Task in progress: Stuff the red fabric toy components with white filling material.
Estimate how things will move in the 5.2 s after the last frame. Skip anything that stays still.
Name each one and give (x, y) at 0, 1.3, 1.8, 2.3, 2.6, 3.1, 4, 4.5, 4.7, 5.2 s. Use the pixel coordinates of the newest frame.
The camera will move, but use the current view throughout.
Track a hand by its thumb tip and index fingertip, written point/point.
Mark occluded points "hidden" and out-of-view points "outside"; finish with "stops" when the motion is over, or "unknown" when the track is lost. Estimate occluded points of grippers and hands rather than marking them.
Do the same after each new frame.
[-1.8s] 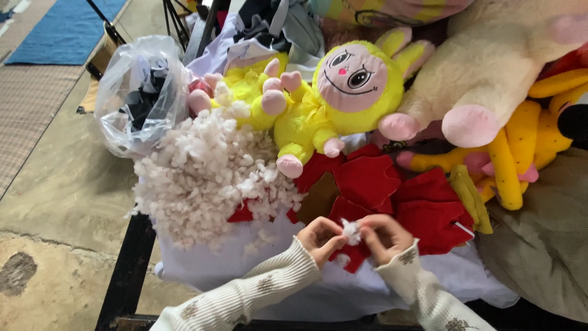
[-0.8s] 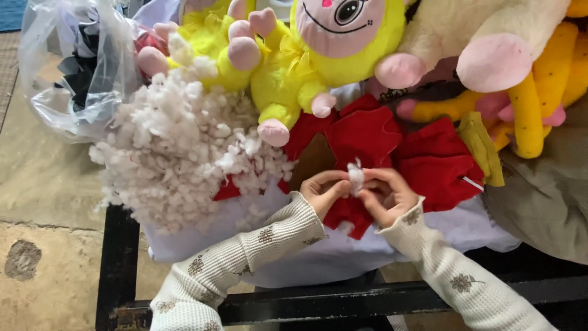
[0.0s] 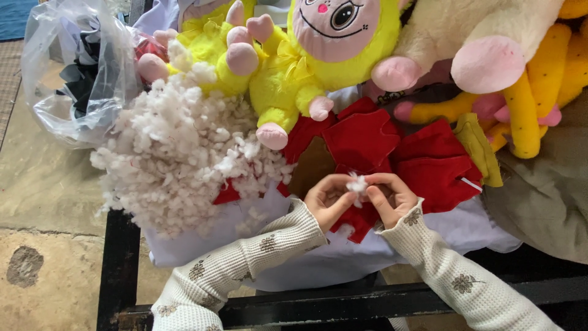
small tuft of white stuffing: (356, 187) (357, 190) (351, 192) (365, 196) (364, 183) (360, 198) (355, 203) (355, 200) (354, 199) (358, 201)
left hand: (357, 193)/(356, 176) (350, 195)/(349, 191) (345, 188)/(351, 180) (354, 197)/(356, 192) (350, 192)/(349, 185) (356, 203)/(357, 195) (359, 202)/(353, 199) (356, 204)/(349, 201) (353, 200)/(348, 199) (356, 207)/(349, 204)
right hand: (370, 186)/(369, 177) (363, 194)/(362, 189) (349, 205)/(353, 198) (370, 188)/(369, 188) (379, 179)/(376, 177) (362, 201)/(362, 196) (362, 200)/(365, 195) (363, 200)/(355, 189) (364, 203)/(354, 187) (367, 198)/(362, 194)

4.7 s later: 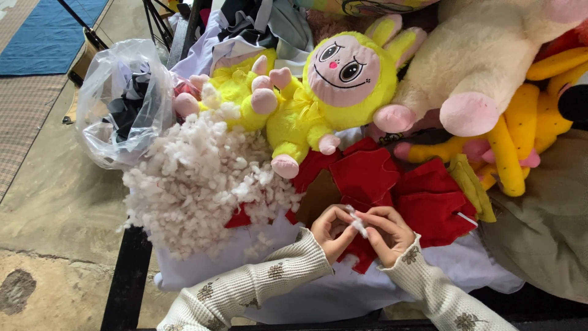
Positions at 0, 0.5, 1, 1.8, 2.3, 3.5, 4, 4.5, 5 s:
small tuft of white stuffing: (358, 224) (362, 227) (363, 218) (362, 225) (366, 222) (360, 224) (376, 209) (354, 230) (361, 216)
left hand: (357, 225)/(353, 223) (361, 232)/(354, 229) (358, 223)/(353, 220) (364, 229)/(359, 227) (363, 230)/(357, 228) (359, 228)/(358, 219) (356, 224)/(357, 217) (351, 219)/(354, 212) (296, 203)/(298, 201)
right hand: (368, 228)/(359, 213) (370, 223)/(366, 220) (377, 214)/(370, 207) (371, 222)/(366, 216) (380, 217)/(376, 213) (364, 229)/(360, 218) (398, 206)/(393, 202) (353, 241)/(348, 244) (367, 224)/(361, 214)

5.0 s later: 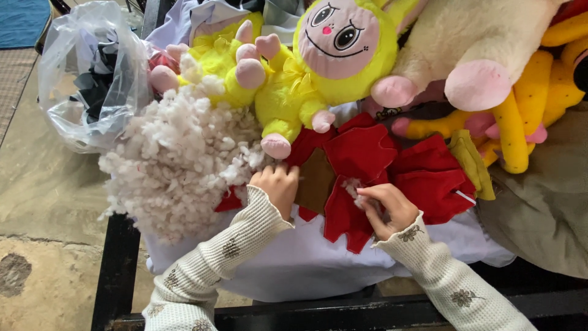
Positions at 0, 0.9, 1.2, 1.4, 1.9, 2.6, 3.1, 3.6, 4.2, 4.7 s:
small tuft of white stuffing: (356, 193) (349, 198) (355, 197) (353, 191) (386, 187) (390, 190) (357, 201) (349, 196) (352, 181) (344, 195)
left hand: (289, 180)/(290, 178) (350, 205)/(353, 180) (350, 198)/(353, 175) (339, 190)/(343, 182) (298, 157)/(296, 153) (295, 190)/(291, 151) (352, 217)/(353, 197) (345, 204)/(344, 192) (332, 189)/(330, 191) (337, 198)/(336, 198)
right hand: (362, 201)/(356, 190) (359, 202)/(356, 194) (364, 199)/(367, 185) (369, 192)/(370, 189) (399, 177)/(391, 173) (388, 192)/(384, 177) (356, 207)/(365, 188) (343, 194)/(344, 184) (365, 173)/(367, 167) (350, 194)/(348, 184)

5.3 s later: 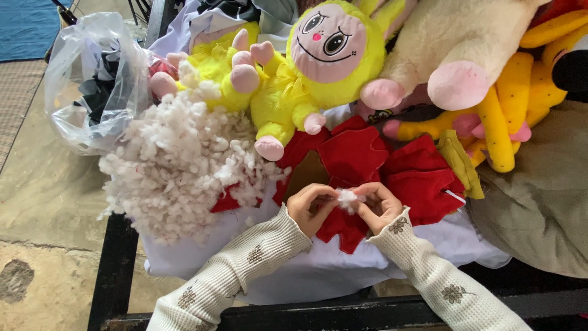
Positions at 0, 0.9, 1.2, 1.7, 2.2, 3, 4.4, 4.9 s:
small tuft of white stuffing: (348, 200) (358, 192) (342, 196) (346, 204) (347, 211) (347, 210) (345, 208) (348, 205)
left hand: (337, 199)/(336, 194) (340, 201)/(341, 197) (339, 201)/(335, 189) (338, 212)/(338, 205) (344, 215)/(342, 209) (339, 215)/(338, 210) (341, 212)/(341, 202) (342, 211)/(342, 205)
right hand: (353, 202)/(356, 192) (372, 189)/(384, 184) (348, 205)/(348, 195) (355, 205)/(361, 198) (350, 214)/(345, 206) (349, 216)/(347, 209) (347, 219)/(347, 203) (355, 210)/(351, 204)

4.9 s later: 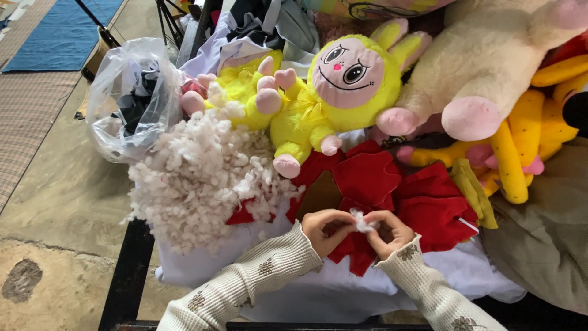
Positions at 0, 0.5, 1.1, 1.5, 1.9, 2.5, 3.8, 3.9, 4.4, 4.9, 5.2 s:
small tuft of white stuffing: (361, 222) (356, 218) (357, 209) (359, 211) (361, 217) (361, 224) (360, 229) (359, 227) (365, 226) (362, 229) (357, 219)
left hand: (355, 227)/(356, 221) (353, 219)/(353, 214) (357, 224)/(355, 219) (350, 224)/(352, 224) (352, 224)/(351, 213) (356, 232)/(356, 222) (353, 232)/(354, 224) (354, 232)/(354, 218) (354, 229)/(353, 223) (356, 234)/(356, 224) (357, 230)/(350, 210)
right hand: (367, 228)/(364, 221) (357, 231)/(355, 216) (361, 230)/(365, 217) (365, 223)/(366, 222) (368, 228)/(371, 223) (365, 236)/(369, 227) (379, 218)/(386, 218) (371, 226)/(367, 219) (381, 219)/(392, 215) (369, 231)/(374, 217) (368, 225)/(369, 217)

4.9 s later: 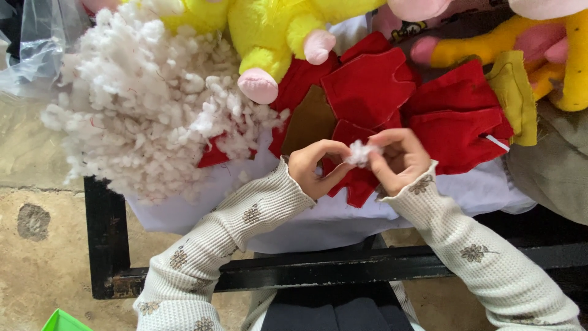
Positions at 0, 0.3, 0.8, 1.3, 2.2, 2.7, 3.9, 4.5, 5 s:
small tuft of white stuffing: (359, 154) (354, 143) (351, 158) (349, 158) (360, 156) (366, 157) (377, 167) (367, 169) (361, 174)
red fabric toy piece: (356, 165) (356, 165) (356, 165) (356, 165) (356, 165) (356, 165) (365, 125) (338, 121) (349, 102)
left hand: (352, 161)/(353, 150) (354, 157)/(345, 134) (346, 159)/(348, 155) (347, 155)/(343, 143) (350, 155)/(354, 148) (361, 168)/(357, 153) (355, 181)/(345, 166) (358, 168)/(350, 148) (341, 140)/(337, 121)
right hand: (367, 155)/(374, 138) (367, 149)/(368, 140) (367, 150)/(379, 145) (354, 159)/(350, 145) (367, 150)/(368, 142) (362, 151)/(359, 139) (378, 144)/(382, 138) (363, 150)/(361, 145) (354, 154)/(362, 138)

